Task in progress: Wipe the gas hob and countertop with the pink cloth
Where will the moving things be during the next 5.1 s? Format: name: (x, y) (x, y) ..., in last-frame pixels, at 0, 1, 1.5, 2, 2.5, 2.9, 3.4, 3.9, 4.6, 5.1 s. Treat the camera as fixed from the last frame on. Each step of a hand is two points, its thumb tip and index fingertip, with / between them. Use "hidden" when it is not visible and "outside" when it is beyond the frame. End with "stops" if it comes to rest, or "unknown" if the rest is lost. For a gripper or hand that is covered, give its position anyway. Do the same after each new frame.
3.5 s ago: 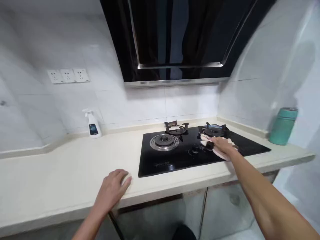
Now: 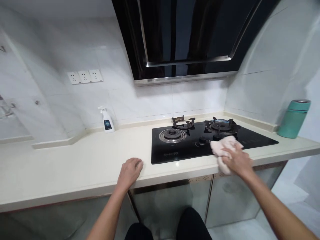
pink cloth: (226, 151) (261, 172) (231, 160) (186, 165) (173, 170) (183, 168) (139, 179) (84, 188) (195, 172) (156, 180)
left hand: (141, 163)/(142, 163) (142, 163)/(142, 163) (142, 163)/(142, 163) (142, 163)/(142, 161) (172, 180)/(171, 160) (200, 182)/(198, 163) (148, 189)/(147, 165) (90, 197)/(93, 176) (205, 183)/(205, 164) (162, 189)/(160, 168)
right hand: (223, 157)/(221, 151) (271, 162)/(264, 160) (226, 147)/(224, 145) (181, 161)/(181, 155) (192, 147)/(184, 148) (200, 151)/(197, 153) (201, 153)/(198, 153) (200, 154)/(198, 153) (202, 152)/(200, 153) (202, 153)/(199, 153)

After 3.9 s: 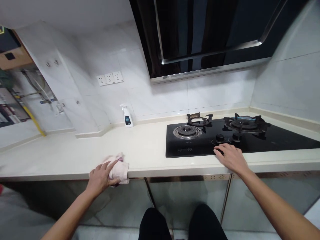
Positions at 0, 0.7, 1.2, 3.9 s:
pink cloth: (112, 170) (209, 168) (170, 170) (159, 147)
left hand: (117, 177)/(118, 161) (221, 179)/(221, 161) (175, 179)/(174, 160) (164, 144)/(160, 140)

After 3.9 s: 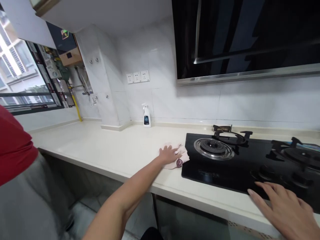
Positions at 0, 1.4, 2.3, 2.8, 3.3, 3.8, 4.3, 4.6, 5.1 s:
pink cloth: (174, 156) (192, 139) (212, 181) (218, 173) (223, 171) (276, 200) (289, 206) (297, 209) (194, 190)
left hand: (181, 155)/(177, 149) (195, 136)/(193, 134) (223, 188)/(223, 172) (160, 167)/(162, 165) (164, 169)/(163, 161) (161, 169)/(163, 161) (160, 170)/(163, 163) unknown
right hand: (253, 195)/(254, 186) (251, 190)/(254, 183) (245, 178)/(243, 173) (202, 168)/(203, 162) (200, 161)/(207, 158) (258, 194)/(256, 186) unknown

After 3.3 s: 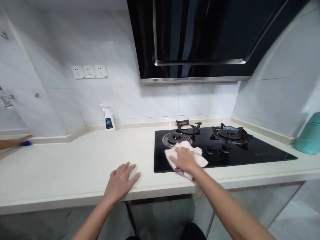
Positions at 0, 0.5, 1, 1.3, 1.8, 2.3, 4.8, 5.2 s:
pink cloth: (186, 159) (217, 168) (223, 168) (226, 169) (166, 183) (260, 167) (181, 183) (280, 165)
right hand: (169, 155)/(174, 151) (208, 168)/(207, 163) unknown

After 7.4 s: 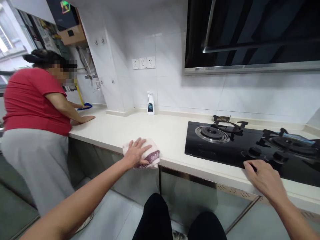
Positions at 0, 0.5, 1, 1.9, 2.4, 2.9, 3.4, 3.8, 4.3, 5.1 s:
pink cloth: (143, 153) (163, 160) (233, 182) (175, 161) (186, 162) (298, 189) outside outside (286, 169) (234, 144)
left hand: (147, 162)/(150, 147) (171, 174)/(170, 154) (255, 196)/(249, 176) (187, 168)/(190, 155) (167, 149)/(167, 145) (177, 150)/(175, 149) (177, 150)/(176, 149) stops
right hand: (245, 164)/(244, 165) (246, 161)/(244, 164) (251, 160)/(245, 163) (185, 164)/(183, 155) (185, 172)/(188, 157) (310, 183)/(307, 180) outside (309, 166)/outside (277, 171)/(279, 167) (229, 143)/(233, 141)

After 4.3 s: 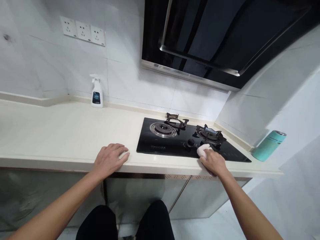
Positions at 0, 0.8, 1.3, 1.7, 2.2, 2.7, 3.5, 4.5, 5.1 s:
pink cloth: (206, 154) (179, 139) (148, 141) (142, 148) (181, 144) (168, 147) (127, 160) (217, 160) (134, 166)
left hand: (127, 153)/(127, 152) (127, 154)/(128, 152) (127, 153)/(128, 149) (127, 153)/(126, 150) (128, 155)/(127, 152) (129, 154)/(127, 153) (119, 146)/(122, 146) (126, 148)/(124, 150) (124, 147)/(123, 151)
right hand: (201, 156)/(203, 153) (175, 139)/(178, 137) (144, 147)/(146, 141) (149, 151)/(151, 147) (183, 136)/(182, 133) (167, 149)/(166, 144) (122, 166)/(125, 155) (215, 160)/(217, 159) (126, 178)/(129, 166)

